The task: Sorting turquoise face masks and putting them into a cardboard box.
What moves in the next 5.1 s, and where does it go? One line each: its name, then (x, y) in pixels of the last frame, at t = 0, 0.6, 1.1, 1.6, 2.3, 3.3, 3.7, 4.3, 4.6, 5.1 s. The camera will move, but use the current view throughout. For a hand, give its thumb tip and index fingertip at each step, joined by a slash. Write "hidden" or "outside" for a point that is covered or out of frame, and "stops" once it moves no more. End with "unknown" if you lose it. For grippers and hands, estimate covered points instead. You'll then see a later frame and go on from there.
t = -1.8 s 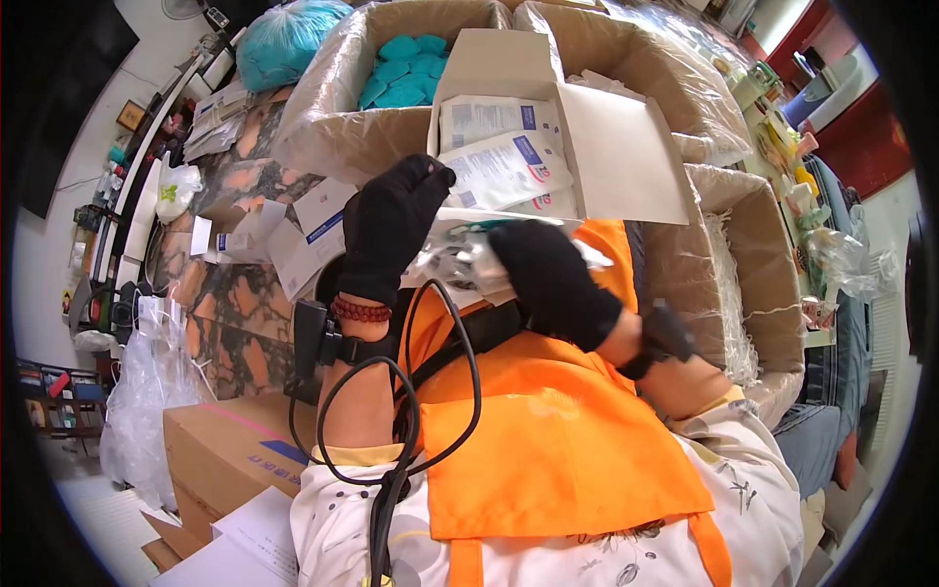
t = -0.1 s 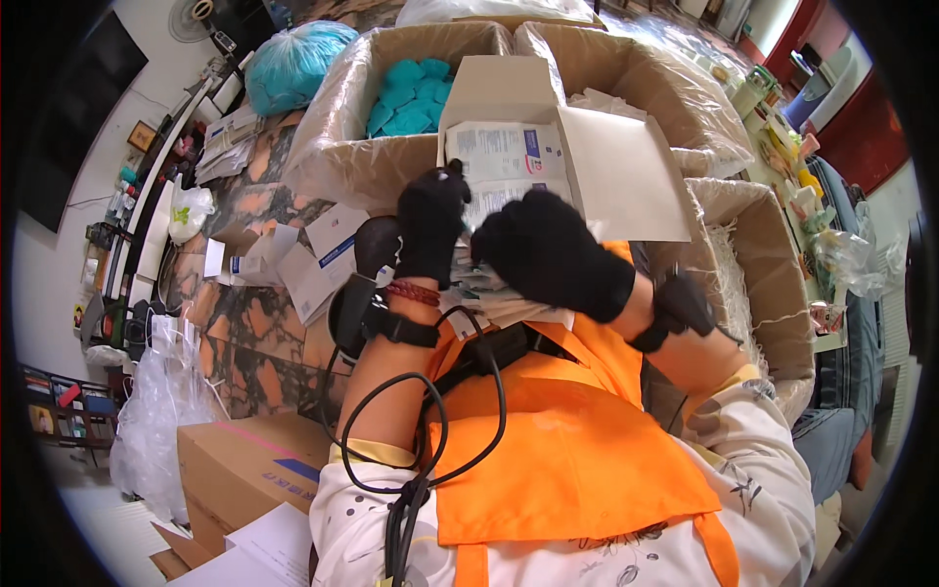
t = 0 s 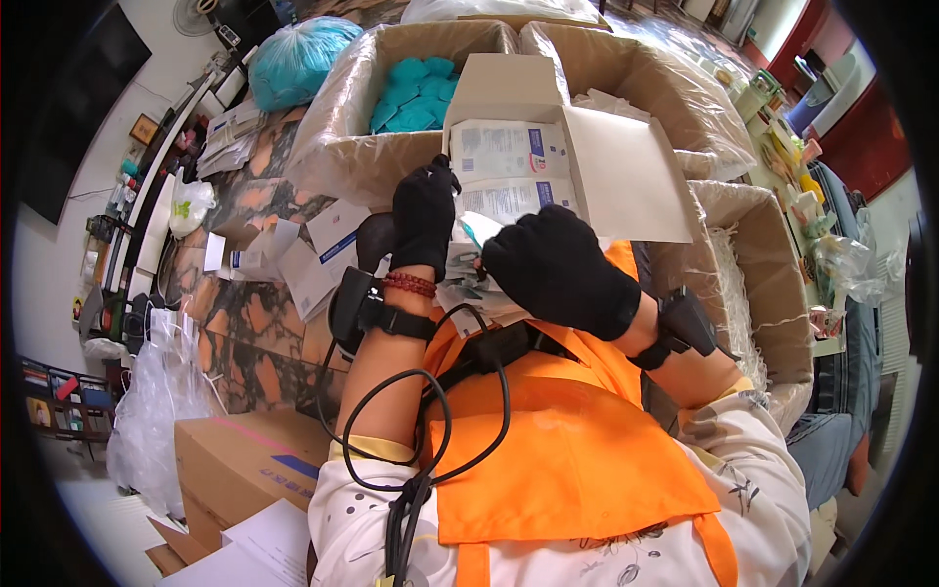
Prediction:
white packet with turquoise mask: (478, 232) (490, 275) (494, 278) (487, 289) (522, 273) (522, 273) (522, 273) hidden hidden hidden
white packet with turquoise mask: (511, 198) (511, 198) (511, 198) (511, 198) (511, 198) (511, 181) (515, 209) (483, 264) (492, 266) (486, 261)
left hand: (443, 174)/(444, 178) (400, 209)/(403, 202) (417, 177)/(422, 193) (428, 188)/(430, 184) (481, 247)/(471, 243) (491, 168)/(483, 158) (506, 169)/(501, 171) (400, 177)/(396, 177) (429, 186)/(413, 164) (458, 249)/(459, 207)
right hand: (501, 272)/(504, 268) (533, 298)/(508, 269) (544, 295)/(524, 277) (510, 300)/(490, 272) (531, 211)/(526, 183) (541, 169)/(532, 147) (509, 193)/(511, 192) (523, 299)/(514, 277) (533, 284)/(520, 264) (501, 323)/(474, 282)

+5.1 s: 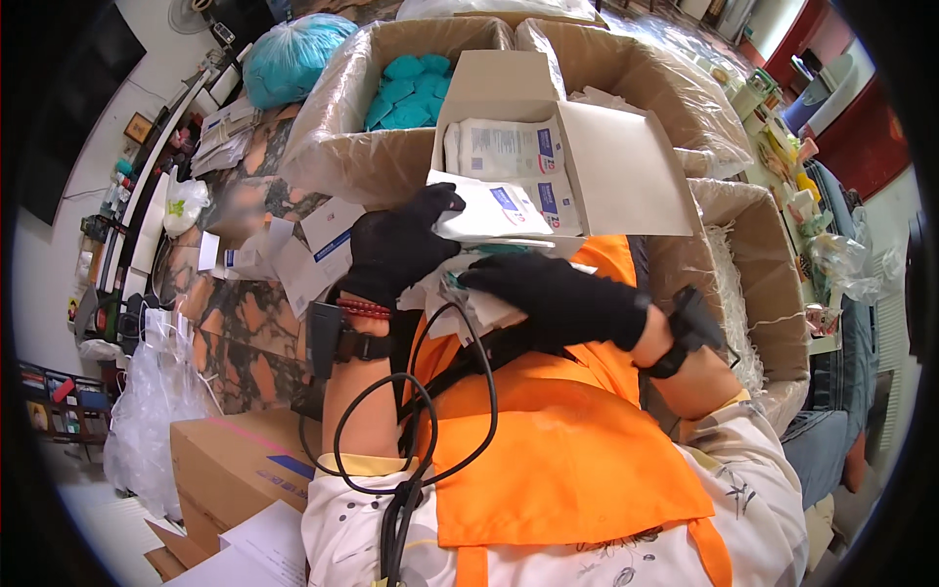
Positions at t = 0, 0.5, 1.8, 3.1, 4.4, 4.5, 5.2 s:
white packet with turquoise mask: (487, 258) (514, 240) hidden hidden hidden hidden hidden
white packet with turquoise mask: (491, 207) (472, 174) (470, 266) (515, 265) (515, 265) (515, 265) hidden
white packet with turquoise mask: hidden hidden (513, 208) (484, 202) (507, 222) (504, 224) (474, 267)
left hand: (458, 245)/(460, 204) (435, 187)/(434, 168) (388, 185)/(393, 187) (447, 206)/(442, 195) (484, 172)/(481, 175) (480, 172)/(478, 176) (415, 165)/(392, 137)
right hand: (502, 320)/(474, 279) (513, 177)/(512, 164) (493, 316)/(493, 299) (514, 204)/(510, 191) (494, 193)/(494, 190) (494, 194)/(495, 191) (464, 293)/(479, 260)

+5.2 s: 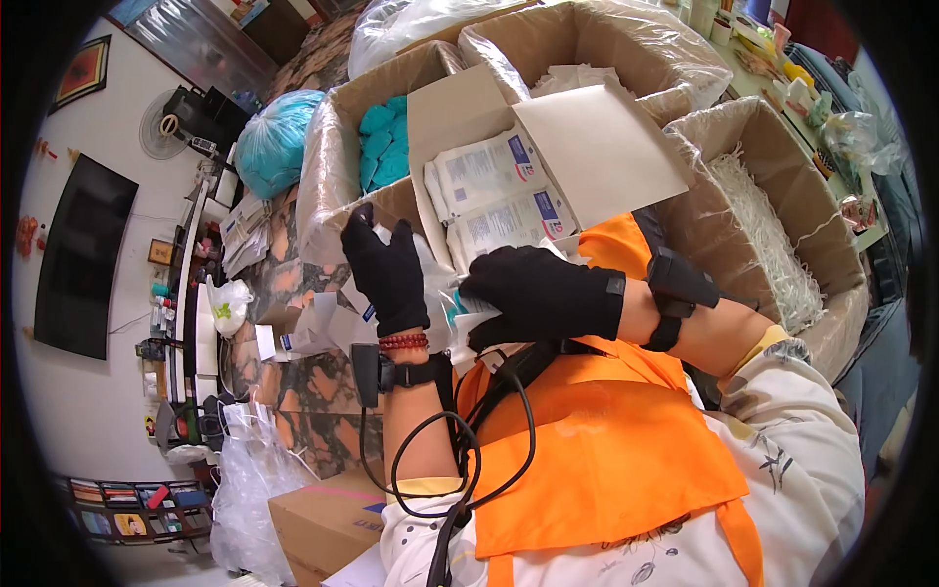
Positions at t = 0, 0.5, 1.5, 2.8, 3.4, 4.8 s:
white packet with turquoise mask: (469, 305) (516, 326) (498, 313) stops
bunch of turquoise mask packets: (506, 223) (506, 223) (480, 228) (500, 216) (495, 228) (490, 216)
left hand: (401, 222)/(370, 207) (461, 243)/(458, 233) (447, 247)/(443, 237) (462, 225)/(451, 215) (460, 211)/(458, 207) (413, 202)/(412, 221)
right hand: (474, 328)/(480, 292) (505, 299)/(517, 289) (504, 228)/(497, 220) (495, 169)/(496, 168) (485, 208)/(484, 201) (520, 210)/(536, 207)

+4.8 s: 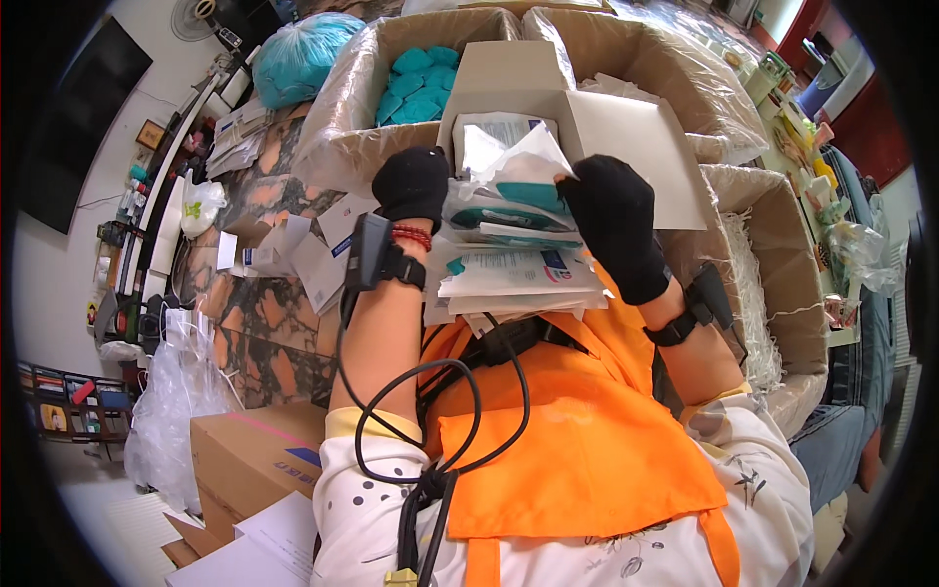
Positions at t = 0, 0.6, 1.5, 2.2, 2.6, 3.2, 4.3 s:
bunch of turquoise mask packets: (514, 183) (497, 188) (497, 187) (514, 208) (506, 206) (520, 223) (501, 193)
left hand: (437, 146)/(427, 166) (472, 191)/(468, 188) (420, 164)/(413, 171) (519, 175)/(512, 187) (442, 162)/(445, 153) (483, 223)/(481, 182) (498, 161)/(499, 158)
right hand: (554, 185)/(571, 188) (523, 176)/(514, 166) (540, 210)/(539, 198) (518, 210)/(524, 197) (517, 261)/(521, 257) (536, 281)/(543, 277) (528, 176)/(526, 154)

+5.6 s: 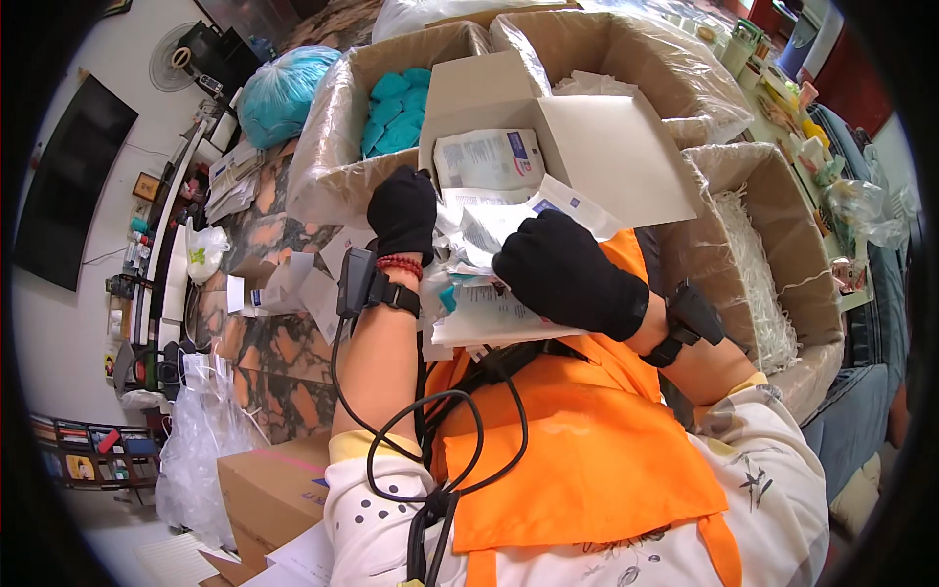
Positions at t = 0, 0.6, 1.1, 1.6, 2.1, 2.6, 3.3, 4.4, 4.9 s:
bunch of turquoise mask packets: (506, 227) (510, 205) (494, 155) (440, 120) (514, 217) (518, 227) (499, 226) (536, 201) (524, 189)
white packet with turquoise mask: hidden hidden (510, 226) (485, 216) (518, 129) (493, 180) (496, 208) hidden hidden
left hand: (421, 169)/(411, 179) (496, 201)/(489, 174) (462, 180)/(466, 164) (424, 163)/(426, 145) (489, 206)/(484, 177) (467, 162)/(457, 148) (482, 155)/(470, 165) (539, 262)/(543, 176) (525, 232)/(528, 166)
right hand: (511, 277)/(517, 270) (517, 164)/(512, 111) (558, 188)/(565, 118) (514, 217)/(499, 179) (543, 118)/(538, 97) (516, 175)/(508, 165) (509, 212)/(507, 206) (555, 138)/(554, 132) (577, 153)/(572, 156)

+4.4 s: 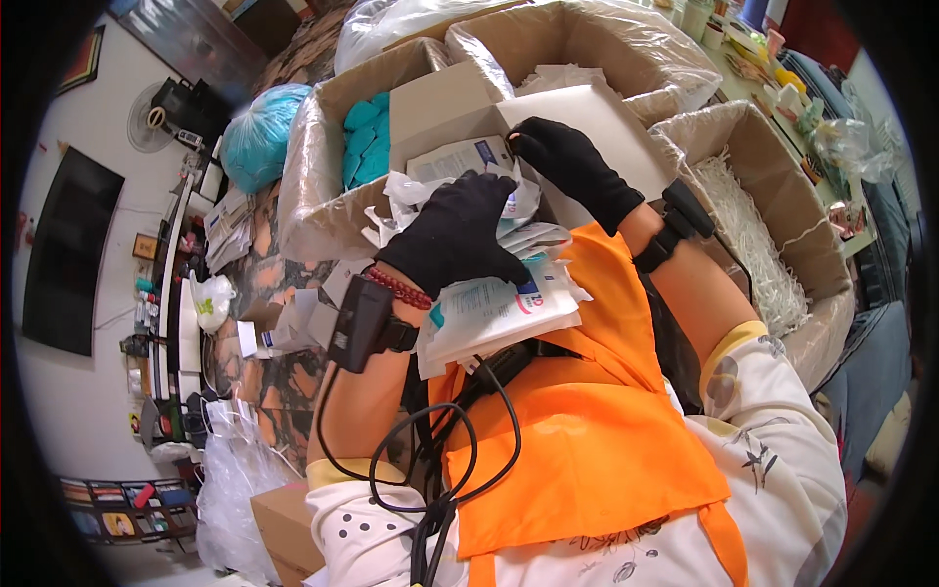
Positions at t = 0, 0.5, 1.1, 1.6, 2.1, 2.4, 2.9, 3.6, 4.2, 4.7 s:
bunch of turquoise mask packets: (506, 208) (495, 198) (485, 204) (476, 202) (443, 155) (448, 143) (474, 185) (474, 204) (490, 181) (503, 183)
left hand: (519, 268)/(510, 182) (502, 240)/(496, 174) (496, 262)/(498, 188) (485, 245)/(498, 189) (443, 179)/(427, 147) (446, 182)/(436, 146) (404, 143)/(425, 133) (434, 171)/(442, 173) (368, 182)/(396, 164) (381, 187)/(403, 174)
right hand: (516, 141)/(517, 135) (541, 152)/(539, 155) (553, 192)/(548, 189) (566, 205)/(559, 205) (573, 180)/(566, 172) (503, 156)/(503, 115) (479, 186)/(499, 137) (480, 222)/(470, 185) (513, 155)/(519, 153) (525, 137)/(532, 134)

